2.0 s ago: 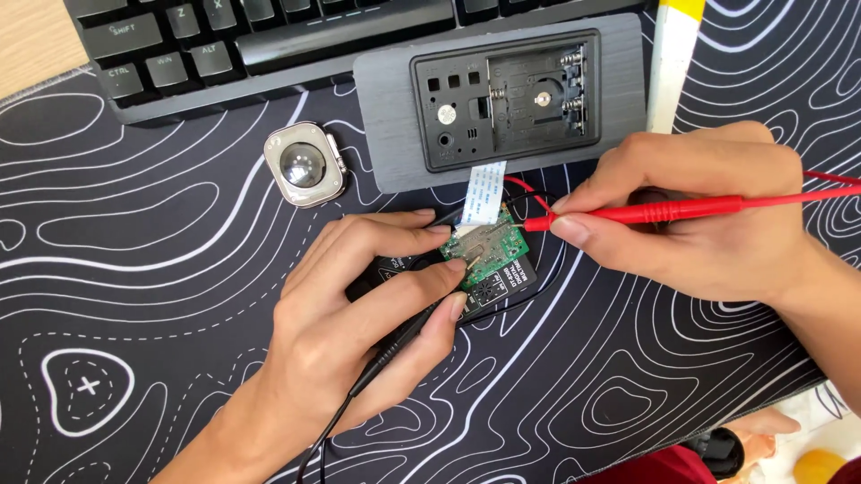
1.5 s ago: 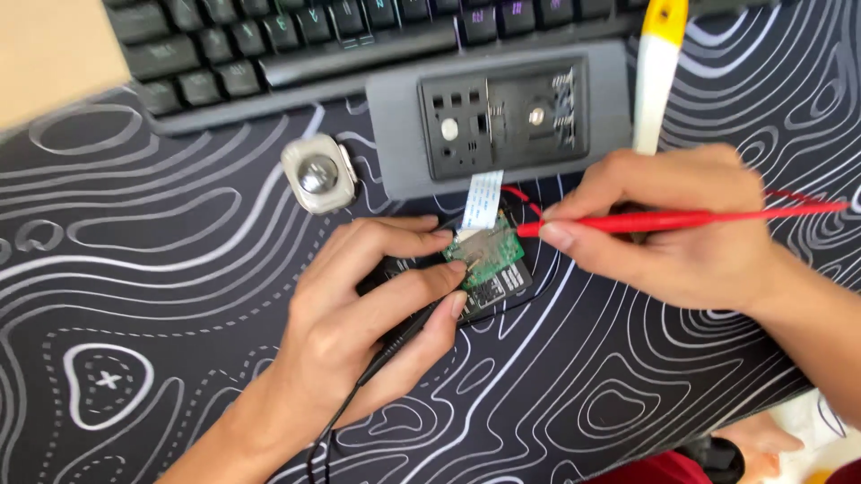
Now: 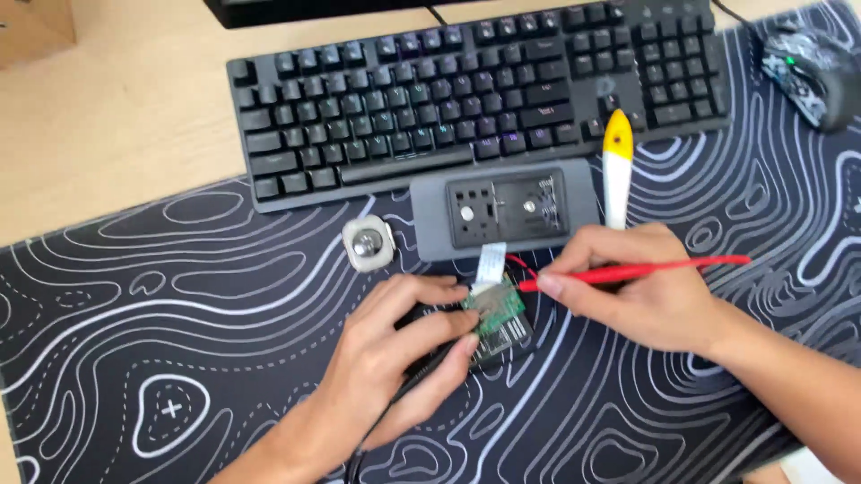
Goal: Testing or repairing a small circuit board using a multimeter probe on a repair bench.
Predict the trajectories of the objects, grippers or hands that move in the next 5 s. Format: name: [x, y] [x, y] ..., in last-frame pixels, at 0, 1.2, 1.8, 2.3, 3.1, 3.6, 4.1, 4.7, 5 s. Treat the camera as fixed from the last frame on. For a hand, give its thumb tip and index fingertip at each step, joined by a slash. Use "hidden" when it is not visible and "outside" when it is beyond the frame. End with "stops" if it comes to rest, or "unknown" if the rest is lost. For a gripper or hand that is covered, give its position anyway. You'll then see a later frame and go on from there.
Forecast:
red multimeter probe: [587, 277] [594, 291] [594, 300] [591, 305] [597, 298] [596, 303] [601, 312] [591, 308] [579, 306]
right hand: [545, 285]/[551, 287] [546, 291]/[548, 288] [546, 302]/[550, 294] [542, 303]/[554, 294] [541, 296]/[538, 288] [540, 297]/[536, 292] [542, 309]/[536, 297] [539, 323]/[526, 300] [534, 315]/[515, 304]

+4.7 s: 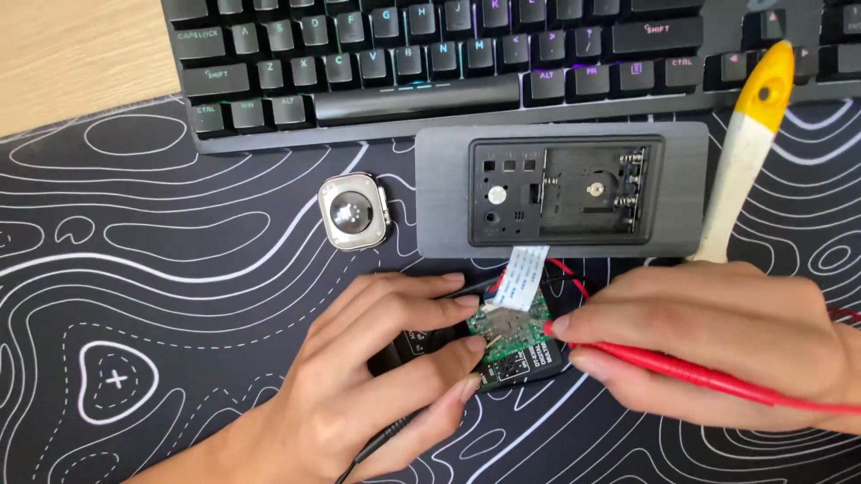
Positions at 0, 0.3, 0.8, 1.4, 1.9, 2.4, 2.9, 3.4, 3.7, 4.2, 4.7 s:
red multimeter probe: [657, 363] [638, 359] [635, 367] [630, 375] [620, 363] [623, 364] [624, 375] stops
black multimeter probe: [397, 425] [397, 423] [394, 429] [403, 414] [419, 381] [397, 379] [400, 398] [400, 405] [399, 404] [391, 412] [409, 411]
small green circuit board with white ribbon cable: [510, 324] [508, 323] [506, 329] [512, 334] [527, 356] [512, 344] [515, 348] [515, 350] [513, 348] [505, 345] [505, 337]
left hand: [471, 381]/[474, 356] [468, 378]/[468, 357] [464, 383]/[467, 359] [472, 383]/[468, 355] [493, 382]/[511, 358] [473, 370]/[489, 349] [478, 384]/[494, 354] [478, 388]/[495, 363] [478, 387]/[495, 362] [468, 393]/[473, 366] [476, 391]/[482, 360]
right hand: [572, 363]/[560, 329] [568, 355]/[543, 332] [567, 362]/[546, 339] [561, 367]/[540, 345] [553, 363]/[536, 346] [554, 361]/[535, 352] [550, 366]/[534, 354] [552, 363]/[536, 351] [554, 362]/[538, 350] [551, 365]/[530, 343] [550, 364]/[532, 342]

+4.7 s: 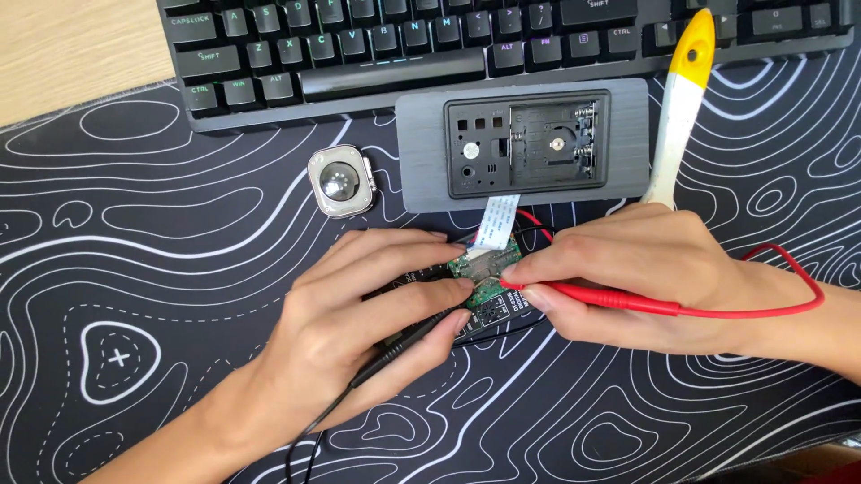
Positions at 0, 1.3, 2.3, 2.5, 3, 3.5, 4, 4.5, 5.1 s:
red multimeter probe: [592, 296] [578, 262] [577, 273] [592, 245] [615, 247] [633, 280] [624, 246] [603, 258] [606, 307]
black multimeter probe: [404, 342] [401, 343] [395, 346] [395, 347] [403, 358] stops
small green circuit board with white ribbon cable: [486, 270] [483, 275] [473, 286] [483, 283] [481, 290] [487, 264] [487, 263] [485, 269] [481, 270]
left hand: [463, 320]/[467, 293] [465, 318]/[465, 293] [450, 327]/[460, 300] [451, 326]/[459, 302] [456, 334]/[463, 314] [459, 312]/[459, 291] [461, 312]/[461, 290] [460, 314]/[460, 295] [459, 314]/[459, 298]
right hand: [527, 295]/[510, 277] [520, 273]/[498, 264] [513, 281]/[492, 256] [531, 259]/[534, 243] [570, 267]/[559, 237] [590, 302]/[590, 263] [592, 267]/[582, 236] [569, 278]/[563, 251] [568, 318]/[556, 288]

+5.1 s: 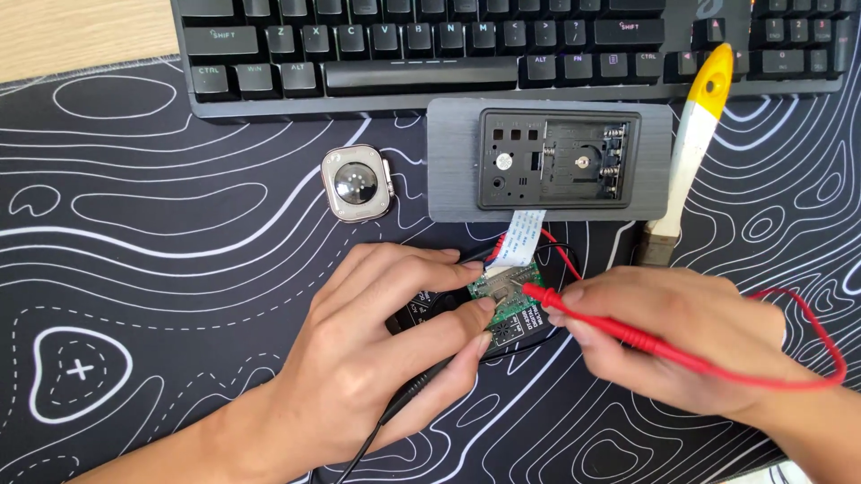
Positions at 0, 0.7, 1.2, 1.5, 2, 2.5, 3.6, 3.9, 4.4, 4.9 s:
red multimeter probe: [613, 328] [568, 342] [572, 337] [590, 328] [584, 325] [580, 329] [593, 312] [592, 318] [600, 315] [602, 307]
small green circuit board with white ribbon cable: [507, 289] [504, 290] [501, 290] [504, 292] [502, 297] [510, 305] [515, 306] [510, 299] [511, 291] [519, 294]
left hand: [483, 335]/[482, 317] [481, 337]/[485, 314] [482, 335]/[478, 319] [482, 338]/[479, 322] [484, 342]/[483, 325] [485, 351]/[483, 332] [491, 354]/[489, 332] [481, 352]/[491, 324] [484, 340]/[490, 320] [493, 345]/[486, 327]
right hand: [576, 338]/[563, 307] [558, 364]/[557, 330] [554, 353]/[554, 318] [563, 335]/[569, 305] [561, 327]/[564, 300] [554, 328]/[558, 311] [565, 327]/[554, 292] [569, 334]/[558, 297] [580, 333]/[561, 294] [582, 320]/[569, 284]

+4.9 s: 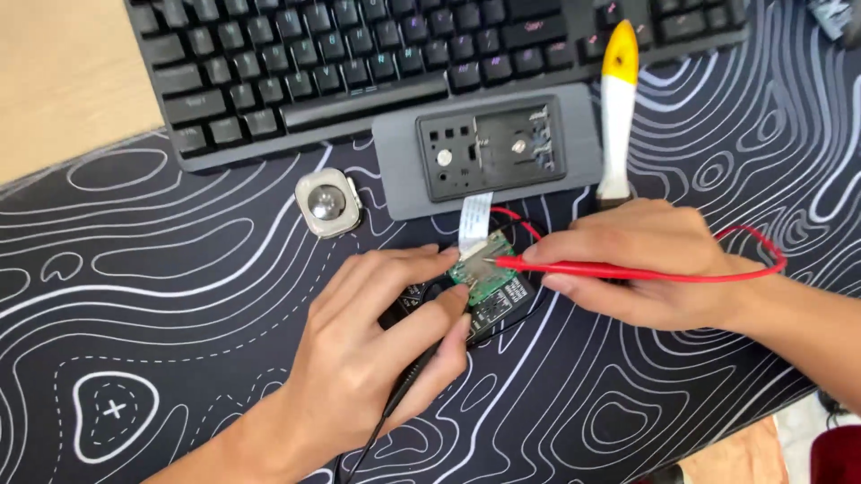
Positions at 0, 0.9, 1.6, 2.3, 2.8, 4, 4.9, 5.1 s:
red multimeter probe: [565, 268] [577, 251] [562, 264] [553, 246] [585, 268] [594, 253] stops
black multimeter probe: [414, 370] [414, 371] [421, 369] [416, 373] [416, 377] [452, 353] [457, 365] [454, 364]
small green circuit board with white ribbon cable: [483, 268] [482, 265] [485, 268] [484, 270] [506, 287] [520, 281] stops
left hand: [468, 317]/[459, 303] [469, 315]/[463, 298] [470, 322]/[469, 301] [464, 323]/[460, 306] [483, 340]/[480, 322] [507, 319]/[505, 300] [504, 325]/[505, 298] [502, 324]/[505, 299]
right hand: [550, 284]/[532, 253] [549, 268]/[533, 243] [536, 277]/[519, 257] [517, 265]/[508, 260] [557, 289]/[529, 277] [554, 263]/[543, 263] [564, 266]/[546, 259] [563, 264]/[545, 260]

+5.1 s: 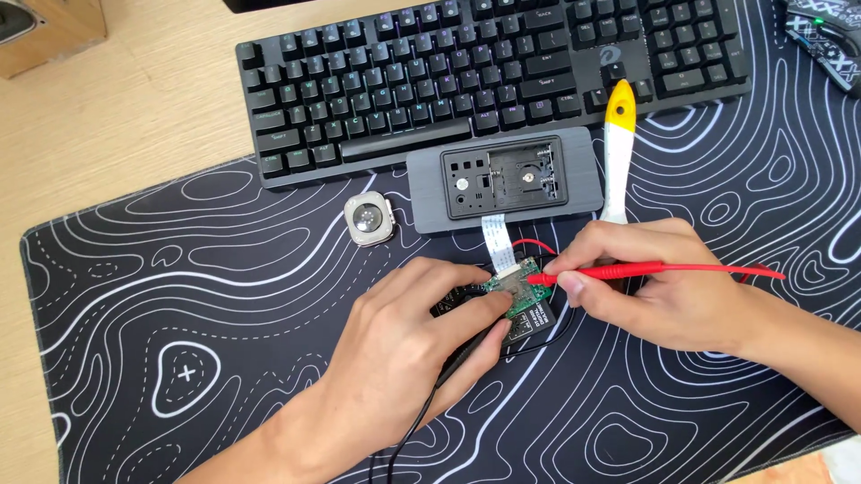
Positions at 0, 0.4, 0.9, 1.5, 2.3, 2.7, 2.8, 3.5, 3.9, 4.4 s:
red multimeter probe: [596, 272] [600, 273] [599, 278] [599, 296] [608, 279] stops
black multimeter probe: [461, 354] [451, 350] [452, 336] [453, 346] [452, 323] [451, 326] [451, 330] stops

